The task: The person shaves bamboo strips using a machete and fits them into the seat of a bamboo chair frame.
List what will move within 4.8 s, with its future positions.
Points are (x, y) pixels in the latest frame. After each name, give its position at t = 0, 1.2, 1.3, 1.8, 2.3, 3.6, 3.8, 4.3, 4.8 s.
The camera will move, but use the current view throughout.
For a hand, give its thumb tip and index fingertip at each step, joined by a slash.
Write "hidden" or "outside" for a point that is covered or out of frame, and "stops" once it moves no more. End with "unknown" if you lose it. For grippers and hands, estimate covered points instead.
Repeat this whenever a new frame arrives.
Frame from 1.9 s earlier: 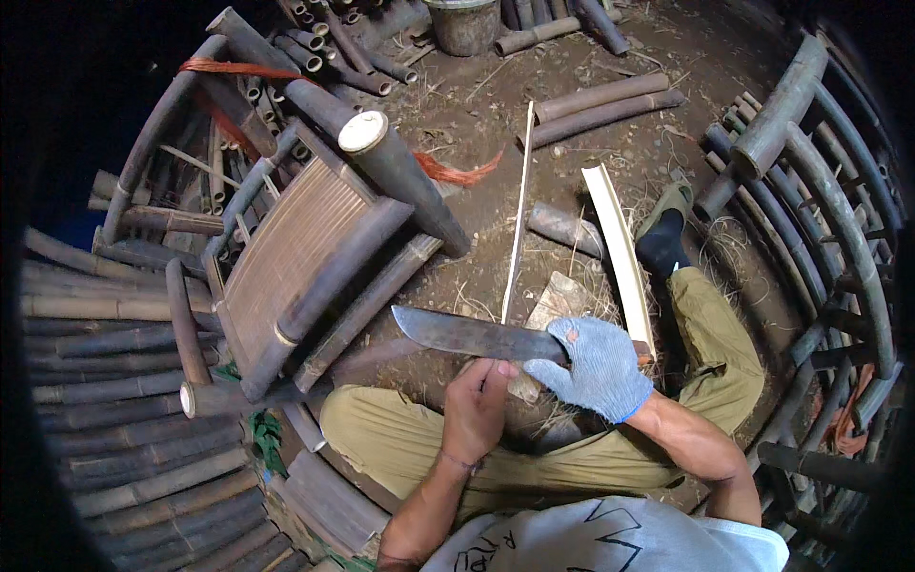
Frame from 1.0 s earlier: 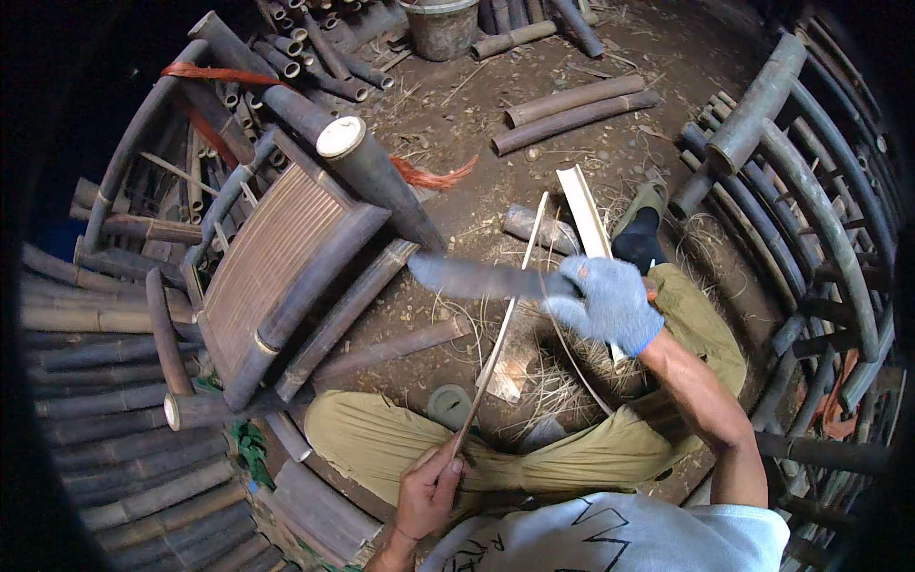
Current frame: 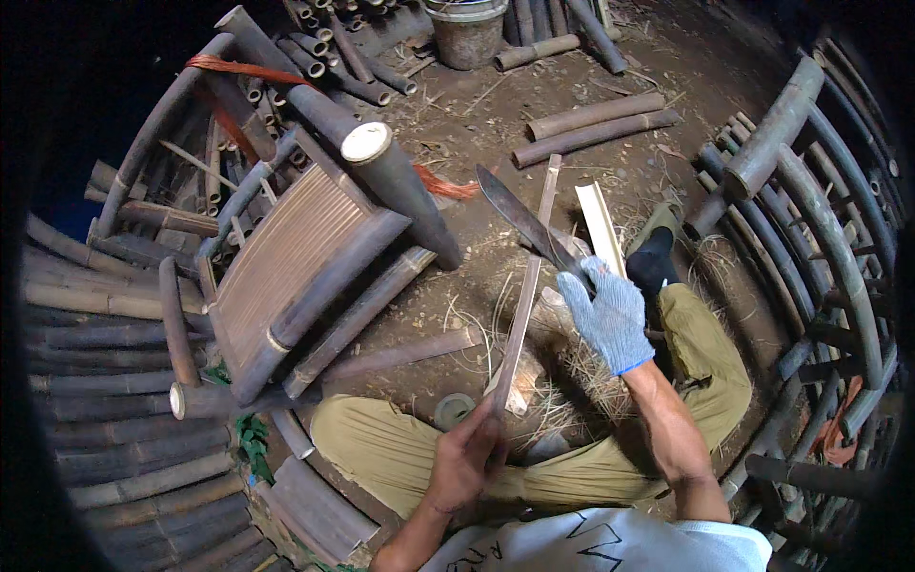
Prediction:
machete: (543, 240) (521, 282) (535, 265) (586, 242) (499, 324) (533, 235) (492, 347) (558, 241) (484, 368)
thin bamboo seat strip: (520, 322) (525, 320) (524, 331) (514, 363) (519, 296) (502, 313) (490, 295) (515, 349) (500, 297)
left hand: (494, 424)/(496, 388) (493, 387)/(508, 370) (487, 411)/(503, 389) (453, 457)/(480, 433) (504, 372)/(514, 349) (485, 391)/(495, 370) (480, 371)/(493, 372) (479, 444)/(483, 421) (485, 375)/(486, 342)
right hand: (558, 281)/(578, 278) (542, 323)/(568, 308) (558, 295)/(581, 285) (609, 257)/(620, 259) (530, 354)/(561, 340) (551, 283)/(568, 271) (517, 371)/(547, 349) (572, 274)/(596, 272) (518, 383)/(548, 363)

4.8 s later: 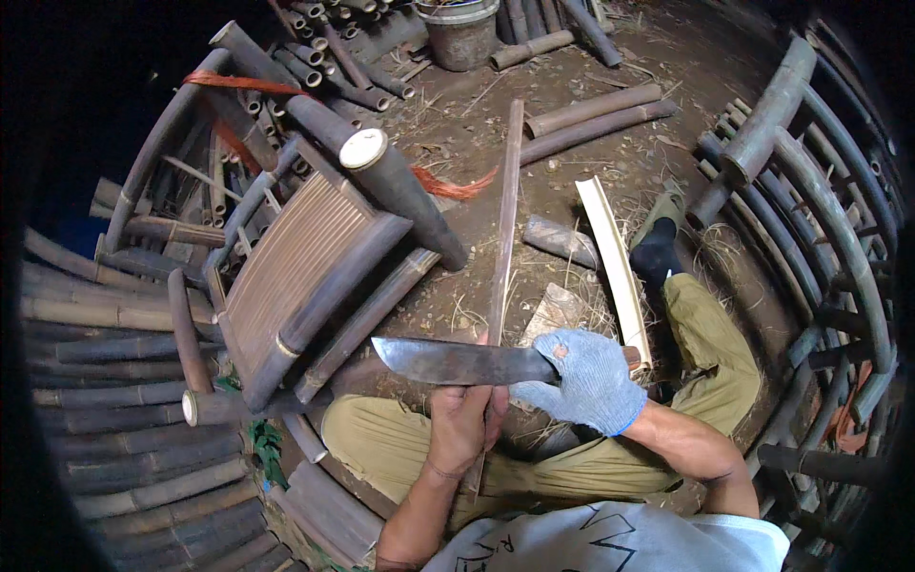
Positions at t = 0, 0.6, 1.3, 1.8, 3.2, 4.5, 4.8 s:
machete: (486, 365) (602, 203) (537, 266) (660, 155) (564, 300) (498, 290) (498, 290)
thin bamboo seat strip: (499, 293) (527, 354) (521, 339) (497, 395) (231, 273) (269, 229) (264, 231)
left hand: (487, 371)/(487, 339) (483, 460)/(486, 428) (486, 408)/(500, 379) (445, 469)/(475, 448) (229, 309)/(225, 307) (241, 251)/(233, 246) (303, 198)/(313, 166)
right hand: (520, 379)/(550, 358) (614, 217)/(627, 227) (556, 301)/(583, 288) (653, 206)/(661, 214) (585, 328)/(595, 311) (363, 150)/(365, 127) (358, 152)/(356, 131)

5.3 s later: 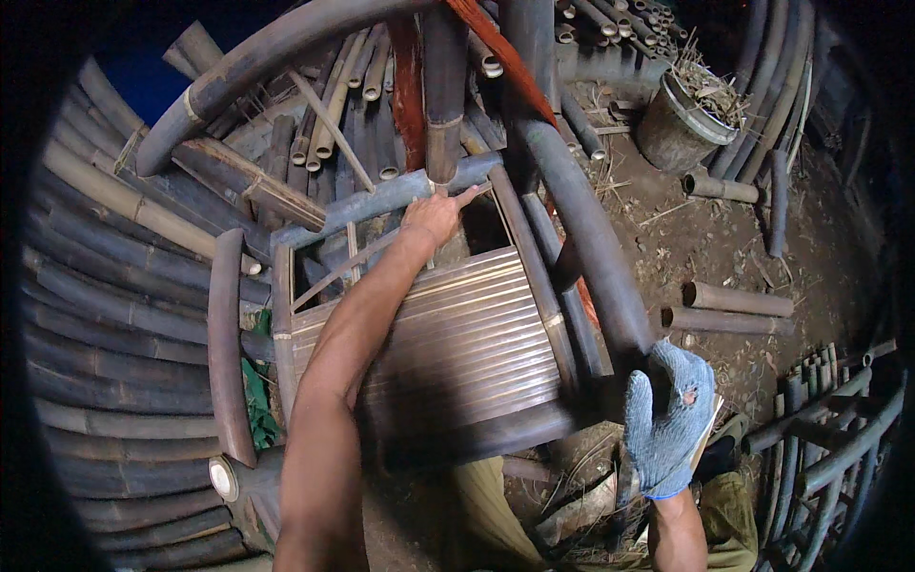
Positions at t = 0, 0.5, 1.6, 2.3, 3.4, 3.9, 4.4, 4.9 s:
machete: (625, 493) (625, 493) (625, 493) (641, 486) (633, 485) (634, 481) (667, 497) (662, 552)
thin bamboo seat strip: (386, 240) (401, 285) (391, 277) stops
brown bamboo slat: (523, 468) (523, 468) (523, 468) (523, 468) (472, 444) (537, 491) outside outside
left hand: (460, 213)/(473, 189) (496, 241)/(481, 250) (475, 289)/(435, 244) (459, 398)/(431, 350) (486, 431)/(487, 432) (599, 522)/(598, 511) (646, 561)/(661, 525) (621, 559)/(636, 555)
right hand: (642, 377)/(660, 352) (642, 373)/(660, 348) (637, 363)/(659, 341) (659, 478)/(680, 469) (617, 518)/(631, 510) (618, 529)/(624, 519) (625, 541)/(647, 520) outside

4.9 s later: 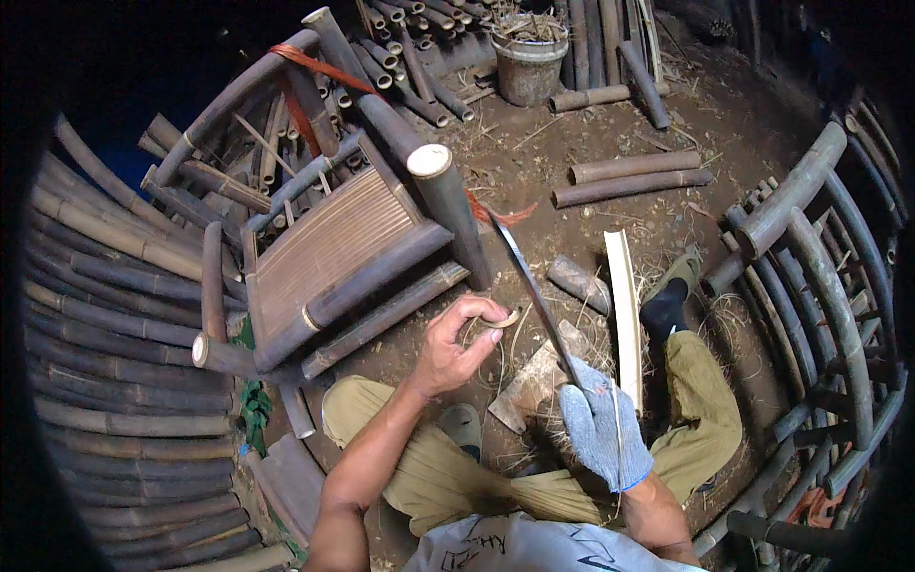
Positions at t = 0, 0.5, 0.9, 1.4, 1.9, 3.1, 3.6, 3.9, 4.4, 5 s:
machete: (543, 315) (504, 330) (504, 327) (553, 333) (496, 328) (497, 332) (498, 323) (520, 295) (556, 260) (547, 358)
brown bamboo slat: (495, 329) (509, 330) (508, 329) (494, 329) (507, 326) (508, 328) (503, 325) (501, 316) (528, 307) (532, 262)
left hand: (497, 332)/(498, 312) (491, 348)/(500, 332) (493, 348)/(497, 334) (491, 336)/(485, 315) (494, 348)/(501, 330) (497, 351)/(503, 331) (486, 337)/(488, 318) (558, 201)/(530, 204) (572, 227)/(548, 226) (544, 200)/(521, 206)
right hand: (565, 395)/(570, 357) (537, 395)/(548, 360) (541, 396)/(545, 363) (579, 424)/(579, 393) (534, 400)/(541, 362) (535, 405)/(547, 366) (534, 390)/(541, 361) (543, 352)/(545, 335) (562, 290)/(570, 295) (558, 394)/(563, 404)

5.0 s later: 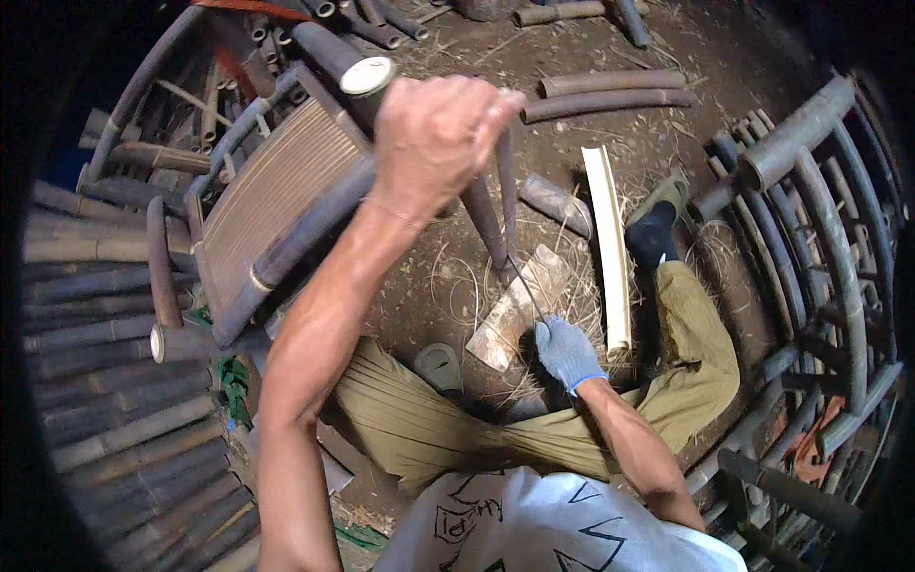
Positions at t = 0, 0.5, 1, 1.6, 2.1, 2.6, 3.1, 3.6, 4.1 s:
machete: (526, 290) (539, 292) (572, 326) (588, 250) (597, 248) (609, 231) (585, 222) (512, 288) (517, 304)
brown bamboo slat: (505, 186) (541, 188) (525, 184) (576, 245) (580, 245) (582, 223) (559, 222) (534, 247) (541, 236)
pale split bamboo strip: (480, 212) (498, 223) (495, 189) stops
left hand: (517, 108)/(486, 117) (544, 118)/(535, 119) (509, 111)/(509, 86) (557, 230)/(560, 201) (554, 231)/(549, 196) (637, 73)/(614, 75) (592, 131)/(566, 128) (486, 208)/(469, 207) (497, 185)/(485, 187)
right hand: (540, 331)/(547, 340) (548, 332)/(550, 333) (587, 364)/(592, 367) (601, 355)/(601, 322) (604, 373)/(606, 368) (623, 305)/(619, 298) (589, 286)/(596, 280) (521, 351)/(526, 352) (546, 353)/(545, 352)

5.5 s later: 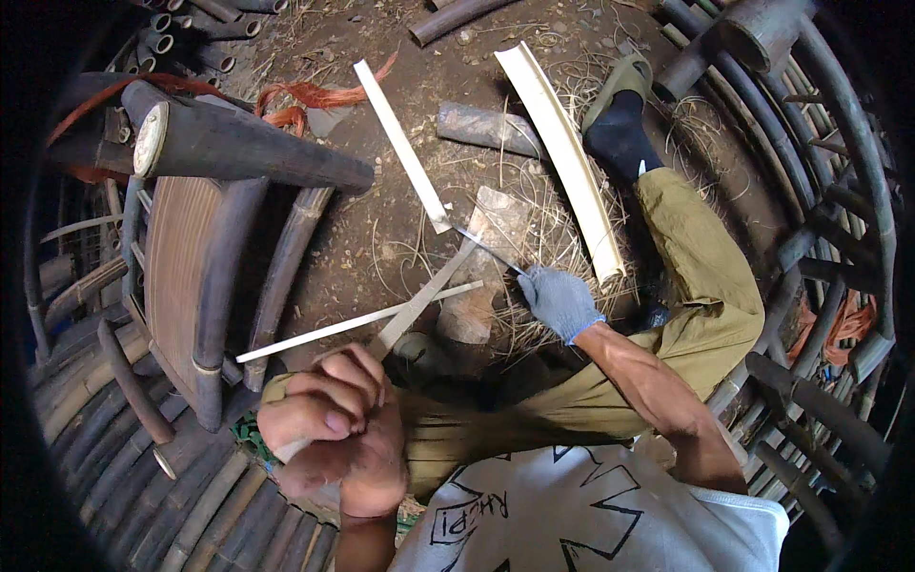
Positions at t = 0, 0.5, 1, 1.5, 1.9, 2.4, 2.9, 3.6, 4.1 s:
machete: (493, 253) (523, 221) (570, 131) (437, 327) (480, 204) (538, 113) (430, 269) (615, 40) (443, 271)
brown bamboo slat: (400, 322) (393, 305) (409, 159) (416, 247) (462, 287) (400, 310) (431, 271) (431, 352) (462, 298)
left hand: (290, 517)/(337, 426) (420, 280)/(393, 244) (439, 218)/(448, 210) (429, 351)/(442, 354) (457, 407)/(455, 377) (413, 445)/(423, 413) (443, 380)/(446, 334) (413, 478)/(425, 438) (440, 383)/(471, 342)
right hand: (523, 280)/(529, 280) (533, 258)/(535, 243) (589, 211)/(612, 164) (465, 360)/(501, 322) (512, 252)/(546, 229) (575, 166)/(589, 166) (479, 315)/(514, 286) (622, 103)/(636, 108) (488, 321)/(532, 288)

